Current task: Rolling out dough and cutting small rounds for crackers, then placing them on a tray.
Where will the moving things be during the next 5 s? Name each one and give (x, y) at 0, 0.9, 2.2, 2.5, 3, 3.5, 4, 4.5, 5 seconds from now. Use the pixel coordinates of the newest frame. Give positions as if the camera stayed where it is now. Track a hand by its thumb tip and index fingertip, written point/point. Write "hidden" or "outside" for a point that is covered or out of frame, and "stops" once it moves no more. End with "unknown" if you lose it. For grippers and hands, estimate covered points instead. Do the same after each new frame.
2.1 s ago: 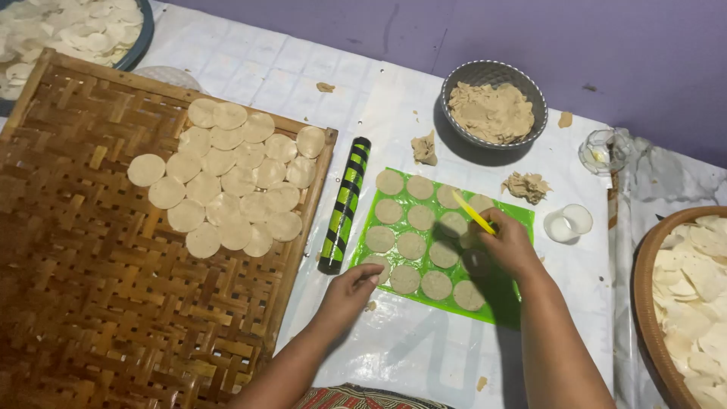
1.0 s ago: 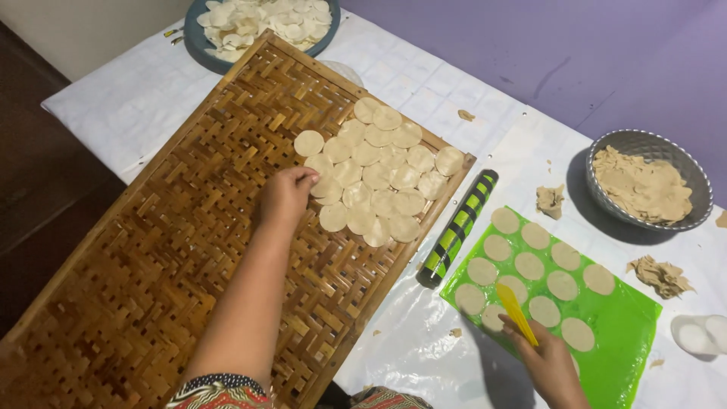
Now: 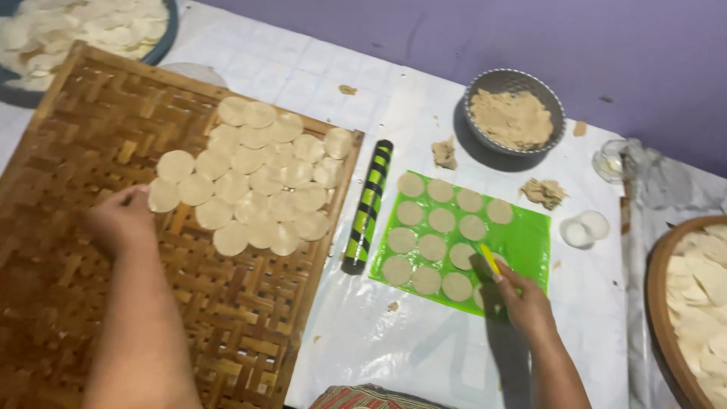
yellow plastic spatula: (491, 261) (525, 233) (408, 282) (411, 282) (485, 261) (534, 302) (522, 297) (522, 278) (410, 314)
thin dough round: (500, 211) (500, 211) (204, 228) (187, 213) (175, 218) stops
thin dough round: (498, 265) (498, 265) (498, 265) (498, 265) (498, 265) (498, 265) (498, 265) (500, 264) (381, 309)
left hand: (139, 193)/(142, 192) (283, 217)/(283, 202) (200, 233)/(198, 225) (176, 218)/(174, 212) (156, 216)/(135, 212) (267, 237)/(260, 222) (356, 280)/(357, 260) (404, 302)/(408, 287) (376, 299)/(378, 294)
right hand: (498, 281)/(498, 265) (520, 246)/(523, 236) (421, 306)/(416, 286) (422, 307)/(420, 288) (489, 286)/(490, 269) (538, 317)/(539, 312) (525, 315)/(526, 307) (518, 302)/(523, 286) (421, 338)/(410, 316)

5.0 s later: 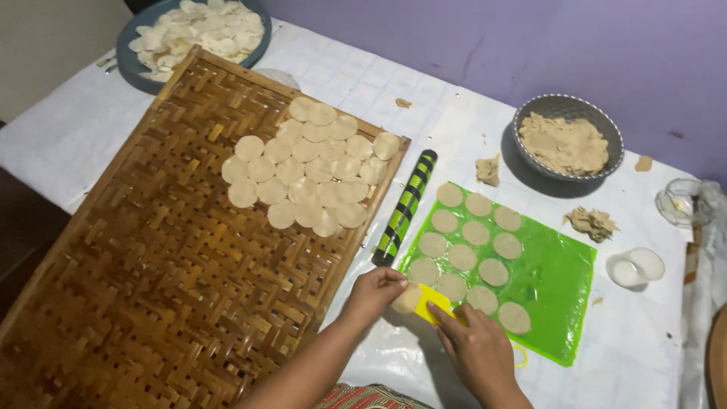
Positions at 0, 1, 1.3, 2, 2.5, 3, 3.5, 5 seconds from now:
yellow plastic spatula: (433, 304) (402, 280) (470, 266) (518, 261) (518, 243) (406, 254) (409, 250) (513, 231)
thin dough round: (407, 299) (254, 199) (249, 202) stops
thin dough round: (508, 245) (508, 245) (508, 245) (508, 245) (510, 234) (391, 248) (210, 147) (213, 139)
left hand: (404, 286)/(406, 283) (244, 195)/(247, 192) (236, 197)/(229, 185) (291, 214)/(291, 198) (354, 234)/(361, 220) (376, 238)/(384, 239) (211, 153)/(203, 143) (245, 150)/(239, 139)
right hand: (440, 329)/(433, 307) (411, 305)/(409, 286) (467, 289)/(474, 276) (515, 273)/(519, 269) (512, 263)/(520, 250) (415, 275)/(407, 254) (418, 273)/(417, 256) (512, 242)/(515, 241)

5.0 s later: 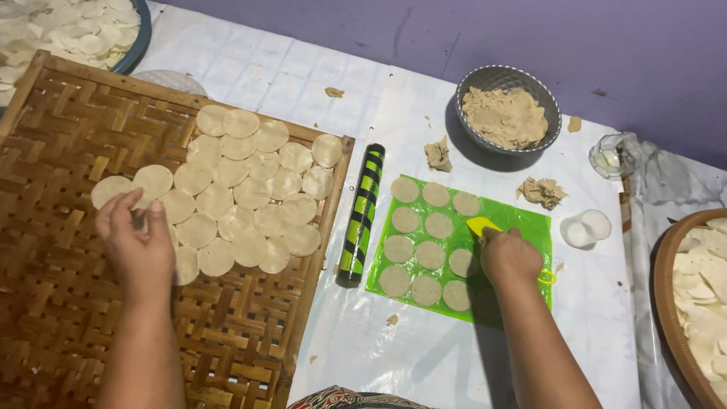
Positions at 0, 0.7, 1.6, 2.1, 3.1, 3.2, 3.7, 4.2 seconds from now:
yellow plastic spatula: (483, 227) (481, 212) (366, 275) (392, 278) (461, 246) (459, 247) (417, 242) (321, 287)
thin dough round: (466, 203) (471, 198) (218, 260) (140, 275) stops
thin dough round: (438, 225) (438, 225) (438, 225) (438, 225) (438, 225) (438, 225) (400, 229) (280, 276)
left hand: (158, 208)/(146, 195) (306, 249)/(306, 233) (203, 269)/(207, 262) (120, 273)/(124, 271) (133, 270)/(122, 268) (125, 267)/(115, 269) (265, 264)/(281, 252) (269, 281)/(268, 271)
right hand: (485, 240)/(486, 237) (479, 231)/(483, 216) (381, 299)/(376, 278) (406, 304)/(402, 283) (462, 261)/(464, 252) (458, 262)/(461, 255) (421, 266)/(418, 247) (337, 309)/(332, 288)

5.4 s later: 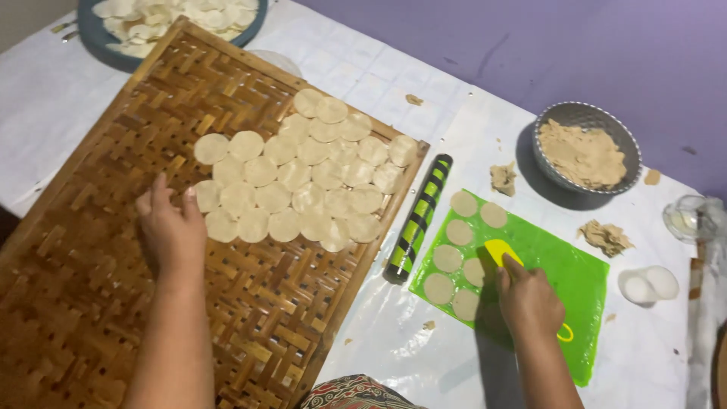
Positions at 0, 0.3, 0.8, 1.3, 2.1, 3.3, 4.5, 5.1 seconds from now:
yellow plastic spatula: (502, 253) (508, 240) (511, 227) (399, 268) (401, 267) (478, 219) (417, 241) (501, 236)
thin dough round: (493, 215) (493, 215) (498, 214) (373, 257) (202, 171) (193, 175) stops
thin dough round: (463, 203) (463, 203) (463, 203) (463, 203) (463, 203) (465, 204) (275, 136) (265, 129)
left hand: (191, 195)/(164, 178) (268, 210)/(255, 187) (342, 240)/(339, 214) (365, 251)/(367, 253) (189, 174)/(186, 172) (313, 212)/(304, 190) (265, 127)/(267, 124) (265, 118)/(254, 93)
right hand: (501, 272)/(508, 261) (508, 253)/(508, 247) (506, 245)/(511, 234) (407, 291)/(398, 269) (412, 294)/(408, 273) (478, 234)/(480, 222) (425, 270)/(424, 248) (499, 259)/(505, 247)

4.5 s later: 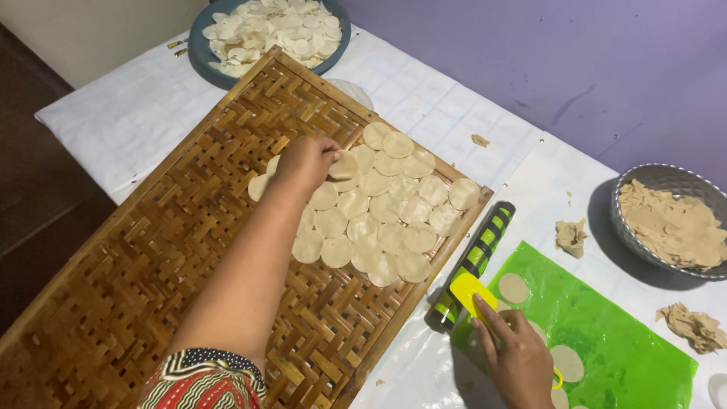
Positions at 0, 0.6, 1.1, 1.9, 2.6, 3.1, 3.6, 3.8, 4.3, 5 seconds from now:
yellow plastic spatula: (471, 293) (567, 304) (536, 318) (479, 316) (497, 312) (527, 324) (634, 391) outside outside outside
thin dough round: (513, 287) (513, 287) (513, 287) (447, 287) (359, 146) (350, 137) stops
thin dough round: (567, 364) (567, 364) (567, 364) (567, 364) (567, 364) (567, 364) (567, 364) (567, 364) (567, 364) (591, 391)
left hand: (335, 157)/(337, 154) (336, 148)/(329, 123) (406, 251)/(403, 227) (442, 291)/(444, 287) (354, 135)/(353, 133) (345, 129)/(340, 125) (346, 130)/(344, 123) (387, 200)/(389, 183) (491, 395)/(500, 378) (587, 406)/(583, 404)
right hand: (476, 326)/(478, 302) (564, 330)/(571, 317) (541, 340)/(529, 330) (479, 344)/(480, 318) (500, 345)/(502, 320) (526, 357)/(530, 335) outside/(639, 407) outside outside outside

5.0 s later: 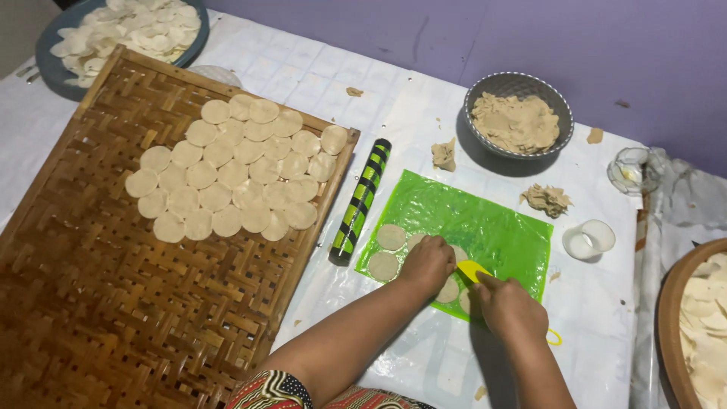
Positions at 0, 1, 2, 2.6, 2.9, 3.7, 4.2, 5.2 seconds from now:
yellow plastic spatula: (474, 272) (449, 262) (480, 262) (485, 320) (486, 313) (373, 275) (404, 266) (437, 255)
thin dough round: (457, 256) (134, 153) (155, 131) stops
thin dough round: (469, 301) (469, 301) (469, 301) (469, 301) (470, 298) (324, 248) (123, 133) (95, 127)
left hand: (451, 266)/(448, 266) (116, 147)/(115, 139) (136, 123)/(127, 102) (316, 245)/(320, 217) (357, 280)/(365, 256) (305, 246)/(307, 246) (116, 143)/(114, 136) (185, 165)/(179, 146)
right hand: (478, 289)/(481, 281) (457, 288)/(457, 267) (481, 287)/(491, 274) (487, 337)/(491, 327) (484, 334)/(489, 318) (383, 300)/(380, 281) (411, 289)/(408, 272) (436, 275)/(445, 261)

